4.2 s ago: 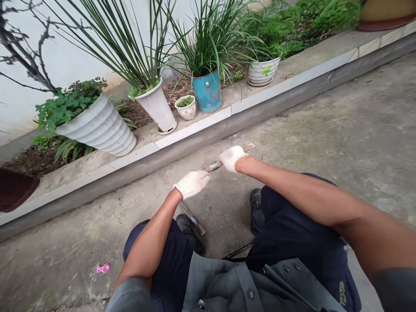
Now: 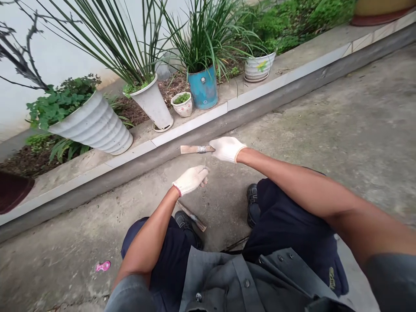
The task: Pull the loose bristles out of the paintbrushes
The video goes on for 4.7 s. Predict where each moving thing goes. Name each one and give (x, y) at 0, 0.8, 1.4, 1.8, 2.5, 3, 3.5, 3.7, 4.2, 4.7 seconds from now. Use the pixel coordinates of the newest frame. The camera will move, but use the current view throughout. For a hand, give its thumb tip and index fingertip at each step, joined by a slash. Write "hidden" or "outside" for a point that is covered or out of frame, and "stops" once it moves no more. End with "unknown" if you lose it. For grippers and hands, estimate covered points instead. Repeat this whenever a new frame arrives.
wooden paintbrush with metal band: (211, 148) (214, 168) (211, 160) (212, 177) (215, 168) (219, 171) (215, 160) (215, 158) (213, 153) (218, 162)
left hand: (208, 171)/(210, 176) (205, 169)/(204, 174) (206, 173)/(204, 182) (203, 173)/(202, 178) (209, 177)/(209, 183) (209, 172)/(209, 178) (209, 174)/(212, 181) (207, 175)/(205, 185) (204, 166)/(206, 175) (209, 176)/(208, 181)
right hand: (214, 154)/(214, 152) (218, 173)/(219, 172) (217, 158)/(217, 160) (218, 178)/(218, 179) (223, 168)/(222, 168) (220, 180)/(222, 178) (223, 161)/(221, 161) unknown

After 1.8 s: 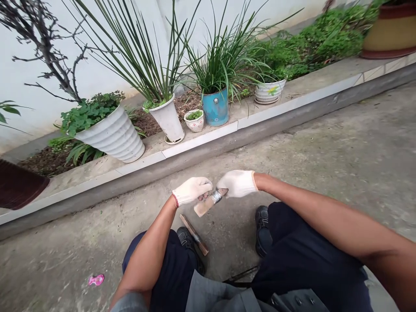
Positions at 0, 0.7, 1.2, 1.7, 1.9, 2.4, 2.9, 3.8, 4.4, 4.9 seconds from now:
wooden paintbrush with metal band: (221, 193) (224, 184) (229, 189) (225, 176) (225, 174) (224, 169) (228, 178) (227, 166) (224, 187) (222, 171)
left hand: (212, 188)/(211, 193) (218, 194)/(218, 200) (219, 188)/(218, 194) (219, 191)/(221, 198) (216, 191)/(213, 201) (214, 181)/(216, 191) (218, 192)/(217, 198) (221, 192)/(220, 201) (214, 191)/(211, 197) (219, 191)/(218, 199)
right hand: (227, 195)/(227, 196) (233, 185)/(231, 185) (230, 198)/(231, 196) (233, 178)/(230, 177) unknown

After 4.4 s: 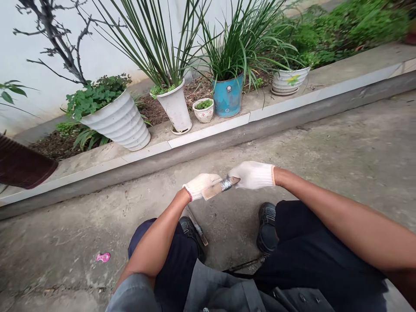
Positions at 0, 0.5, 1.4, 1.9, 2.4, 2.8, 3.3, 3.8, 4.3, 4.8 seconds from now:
wooden paintbrush with metal band: (232, 181) (230, 165) (232, 165) (233, 162) (242, 154) (239, 188) (236, 153) (235, 183) (233, 156) (237, 175)
left hand: (221, 185)/(218, 191) (226, 185)/(225, 193) (228, 177)/(229, 185) (230, 187)/(233, 186) (231, 191)/(236, 192) (218, 175)/(218, 182) (231, 186)/(231, 192) (223, 179)/(220, 188) (230, 182)/(227, 191) (226, 182)/(225, 189)
right hand: (238, 185)/(237, 186) (233, 168)/(234, 169) (231, 175)/(236, 173) (242, 160)/(241, 160) (248, 159)/(249, 159) (252, 187)/(248, 186) (240, 158)/(243, 158) (242, 184)/(240, 184) (233, 165)/(238, 165) (242, 176)/(242, 175)

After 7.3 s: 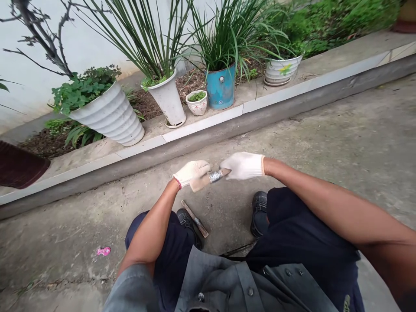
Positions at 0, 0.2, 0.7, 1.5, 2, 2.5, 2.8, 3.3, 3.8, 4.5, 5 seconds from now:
wooden paintbrush with metal band: (222, 173) (225, 145) (226, 147) (227, 151) (223, 166) (231, 154) (224, 179) (226, 141) (226, 180) (230, 151) (226, 160)
thin pale string: (219, 157) (218, 158) hidden hidden hidden hidden hidden (217, 155) (215, 176) hidden hidden
left hand: (210, 169)/(207, 176) (218, 171)/(216, 181) (212, 172)/(209, 180) (224, 176)/(225, 181) (215, 167)/(211, 177) (222, 177)/(224, 183) (212, 170)/(208, 179) (221, 176)/(220, 185) (211, 169)/(208, 178) (222, 176)/(225, 180) (218, 170)/(214, 180)
right hand: (227, 175)/(228, 174) (224, 152)/(229, 151) unknown

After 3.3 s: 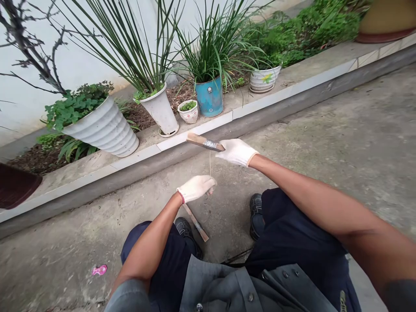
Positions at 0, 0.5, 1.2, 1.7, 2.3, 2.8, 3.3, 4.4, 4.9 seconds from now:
wooden paintbrush with metal band: (218, 147) (220, 186) (222, 157) (218, 166) (223, 173) (217, 158) (220, 161) (215, 158) (224, 184)
wooden paintbrush with metal band: (196, 222) (192, 224) (194, 222) (194, 221) (194, 223) (194, 221) (194, 221) (197, 211) (196, 216)
thin pale string: (210, 162) (210, 182) hidden hidden hidden hidden hidden hidden hidden
left hand: (215, 182)/(214, 191) (205, 176)/(202, 184) (216, 182)/(219, 186) (211, 176)/(208, 186) (211, 180)/(210, 187) (210, 174)/(209, 184) (216, 180)/(216, 185) (215, 178)/(215, 184) (211, 182)/(209, 190)
right hand: (216, 154)/(222, 153) (232, 184)/(229, 185) (231, 157)/(230, 158) (222, 174)/(225, 172) (229, 170)/(229, 171) (217, 167)/(221, 164) (227, 163)/(226, 162) (225, 161)/(223, 159) (232, 178)/(230, 178)

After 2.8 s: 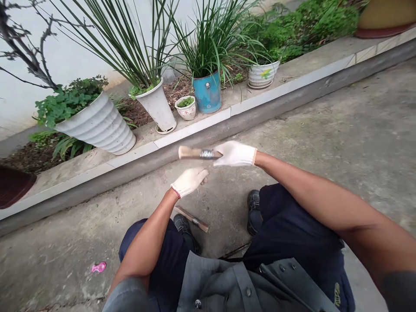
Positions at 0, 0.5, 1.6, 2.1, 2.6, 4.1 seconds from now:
wooden paintbrush with metal band: (214, 155) (217, 158) (213, 154) (222, 180) (213, 153) (214, 150)
wooden paintbrush with metal band: (192, 218) (192, 218) (195, 208) (194, 213) stops
right hand: (214, 164)/(218, 161) (224, 159)/(224, 158) (222, 157)/(221, 156) (230, 175)/(228, 175) (213, 162)/(217, 161) (221, 154)/(220, 153)

